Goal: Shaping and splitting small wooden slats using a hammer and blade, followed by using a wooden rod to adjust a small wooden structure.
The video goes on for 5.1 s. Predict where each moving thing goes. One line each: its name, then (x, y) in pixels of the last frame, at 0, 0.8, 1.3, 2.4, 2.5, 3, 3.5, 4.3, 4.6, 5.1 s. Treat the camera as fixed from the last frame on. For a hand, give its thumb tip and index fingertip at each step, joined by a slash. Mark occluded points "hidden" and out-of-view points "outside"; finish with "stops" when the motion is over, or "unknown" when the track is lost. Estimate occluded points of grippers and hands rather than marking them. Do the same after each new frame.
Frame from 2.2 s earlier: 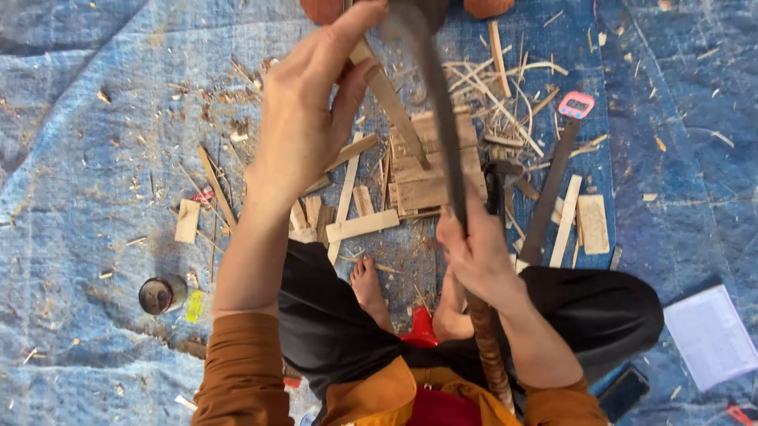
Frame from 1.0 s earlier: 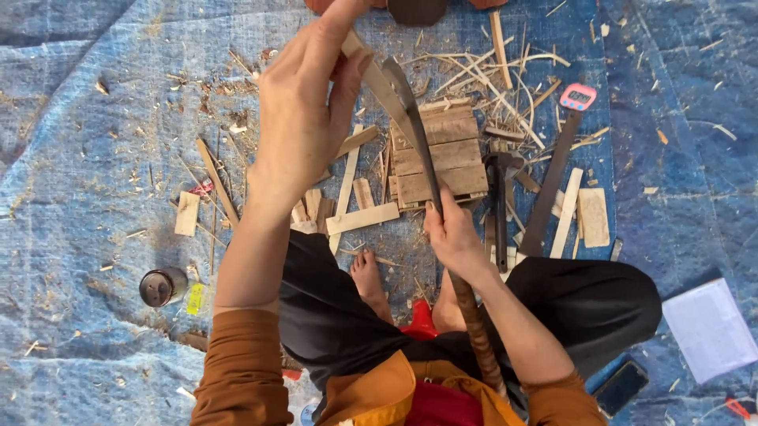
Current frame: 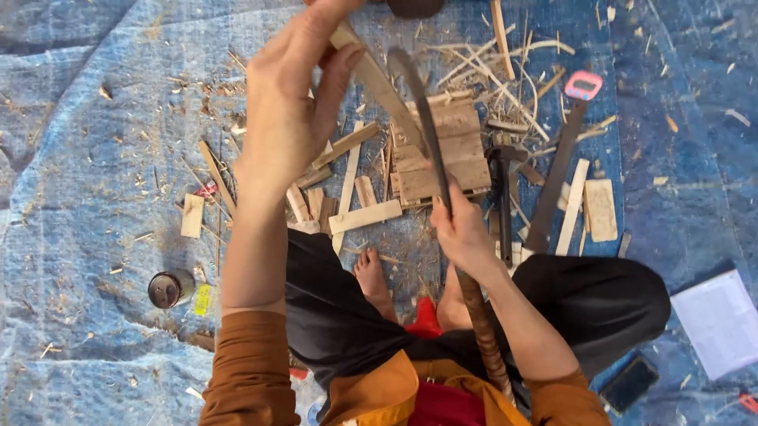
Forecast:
left hand: (358, 47)/outside (353, 39)/outside (345, 48)/(337, 0) (348, 44)/outside (351, 44)/outside (368, 47)/outside (368, 52)/outside (369, 59)/(374, 7) (360, 55)/(364, 6) (351, 55)/(351, 10)
right hand: (437, 208)/(431, 162) (431, 202)/(418, 196) (426, 211)/(414, 209) (427, 207)/(416, 203) (425, 206)/(414, 201) (429, 216)/(414, 207) (441, 213)/(426, 200) (428, 210)/(416, 204) stops

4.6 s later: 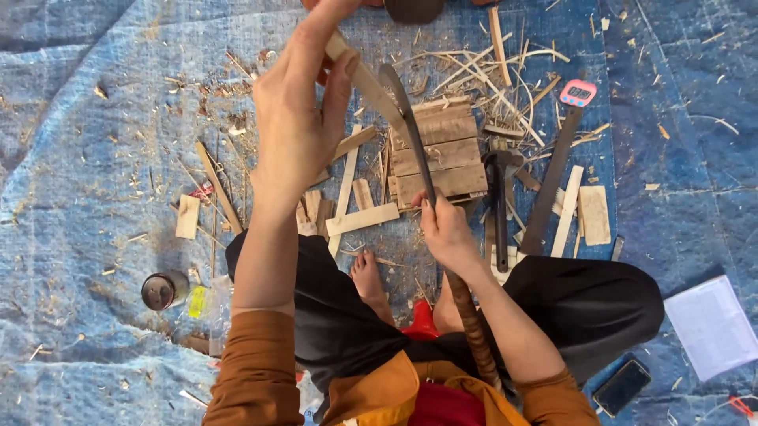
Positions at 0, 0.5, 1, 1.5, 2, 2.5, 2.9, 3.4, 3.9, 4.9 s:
long wooden slat: (374, 93) (371, 93) (367, 88) (369, 102) (373, 102) (370, 104) (367, 109) (369, 108) (372, 110) (357, 114)
hooked machete with wooden handle: (432, 206) (431, 202) (433, 203) (442, 225) (435, 215) (431, 212) (428, 215) (432, 215) (434, 215) (439, 222)
left hand: (351, 53)/(351, 5) (341, 54)/(338, 9) (339, 48)/(331, 3) (345, 61)/(340, 11) (349, 65)/(343, 14) (336, 71)/(332, 22) (334, 76)/(326, 26) (332, 75)/(326, 26) (342, 74)/(338, 30) (321, 80)/(312, 34)
right hand: (425, 207)/(414, 204) (423, 203)/(410, 200) (429, 205)/(417, 198) (436, 223)/(428, 222) (428, 214)/(417, 212) (426, 213)/(414, 209) (423, 216)/(413, 212) (426, 216)/(415, 212) (429, 211)/(418, 209) (432, 216)/(424, 218)

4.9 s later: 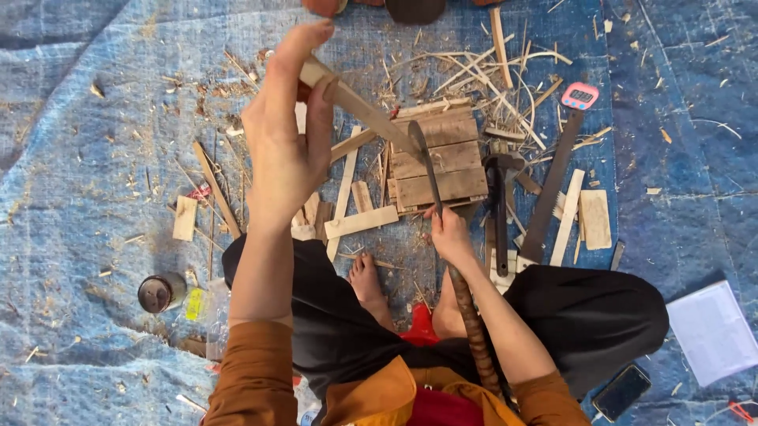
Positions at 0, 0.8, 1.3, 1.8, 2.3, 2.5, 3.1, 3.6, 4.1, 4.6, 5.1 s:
long wooden slat: (365, 114) (367, 82) (425, 79) (352, 120) (386, 83) (372, 90) (392, 111) (385, 116) stops
hooked machete with wooden handle: (442, 222) (469, 216) (485, 210) (473, 209) (464, 208) (463, 208) (438, 207) (436, 207) (437, 208) (439, 204) (443, 202)
left hand: (329, 80)/(322, 34) (353, 32)/(343, 5) (405, 147)/(391, 115) (367, 133)/(392, 112) (391, 70)/(400, 48) (363, 13)/outside (391, 62)/(358, 62) (384, 63)/(351, 68) (389, 67)/(358, 69) (386, 64)/(354, 69) (390, 63)/(364, 61)
right hand: (435, 217)/(427, 219) (456, 201)/(444, 198) (476, 199)/(462, 197) (466, 198)/(475, 171) (455, 207)/(459, 163) (455, 207)/(464, 159) (431, 204)/(442, 150) (429, 208)/(435, 155) (430, 207)/(436, 158) (433, 202)/(437, 157) (436, 201)/(440, 159)

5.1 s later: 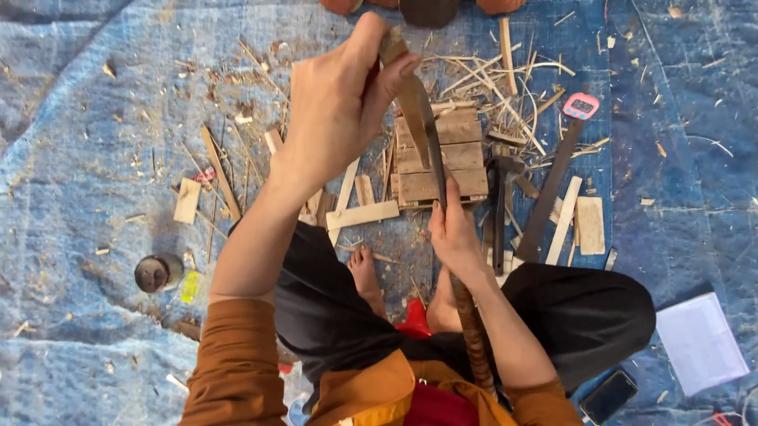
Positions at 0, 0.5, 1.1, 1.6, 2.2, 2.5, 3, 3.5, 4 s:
long wooden slat: (410, 104) (408, 107) (406, 108) (405, 107) (403, 109) (392, 103) (384, 96) (388, 100) (388, 101)
left hand: (416, 56)/(393, 52) (415, 64)/(385, 64) (402, 64)/(380, 55) (406, 63)/(381, 56) (408, 71)/(386, 52) (383, 61)/(361, 45) (374, 49)/(359, 29) (385, 52)/(361, 42) (380, 57)/(360, 35)
right hand: (437, 209)/(444, 168) (440, 205)/(446, 163) (445, 206)/(455, 158) (443, 203)/(450, 157) (445, 215)/(460, 161) (438, 213)/(443, 181) (428, 208)/(434, 162) (434, 213)/(441, 180) (434, 210)/(438, 180)

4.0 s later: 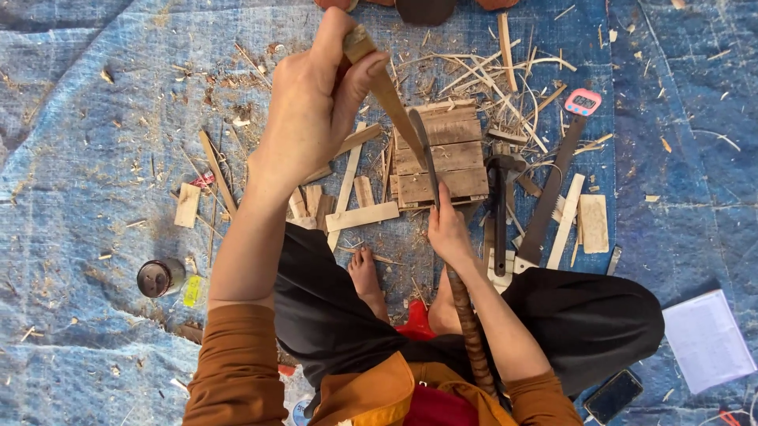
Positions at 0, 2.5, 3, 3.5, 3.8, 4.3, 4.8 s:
long wooden slat: (393, 106) (402, 90) (411, 84) (425, 90) (410, 114) (381, 127) (379, 123)
hooked machete with wooden handle: (439, 217) hidden hidden hidden (484, 215) (437, 225) (444, 221)
left hand: (386, 62)/(367, 41) (378, 20)/outside (381, 18)/outside (435, 3)/(429, 1) (405, 54)/(395, 44) (362, 73)/(352, 75) (355, 73)/(346, 57)

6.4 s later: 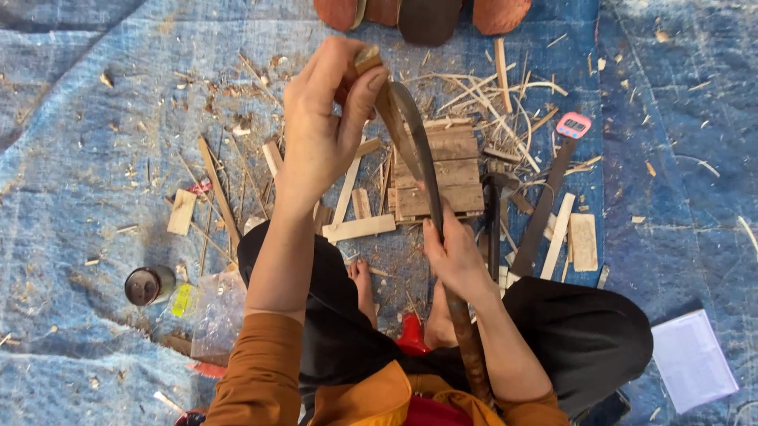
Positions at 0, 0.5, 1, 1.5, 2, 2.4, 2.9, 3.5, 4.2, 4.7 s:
long wooden slat: (394, 125) (395, 129) (394, 131) (373, 136) (383, 128) (386, 128) (420, 145) (429, 143) (428, 148) (424, 142)
hooked machete with wooden handle: (438, 230) (438, 233) (440, 230) (445, 237) (439, 233) (430, 227) (445, 235) (449, 229) (451, 237) (459, 240)
left hand: (384, 75)/(378, 63) (383, 81)/(375, 65) (389, 86)/(381, 72) (352, 75)/(338, 62) (358, 81)/(352, 67) (373, 90)/(362, 74) (426, 104)/(417, 88) (426, 102)/(419, 91) (425, 98)/(419, 88) (422, 98)/(415, 84)
right hand: (426, 227)/(420, 185) (425, 228)/(414, 195) (425, 228)/(410, 209) (437, 224)/(426, 219) (430, 225)/(418, 210) (420, 226)/(407, 217) (436, 228)/(424, 225) stops

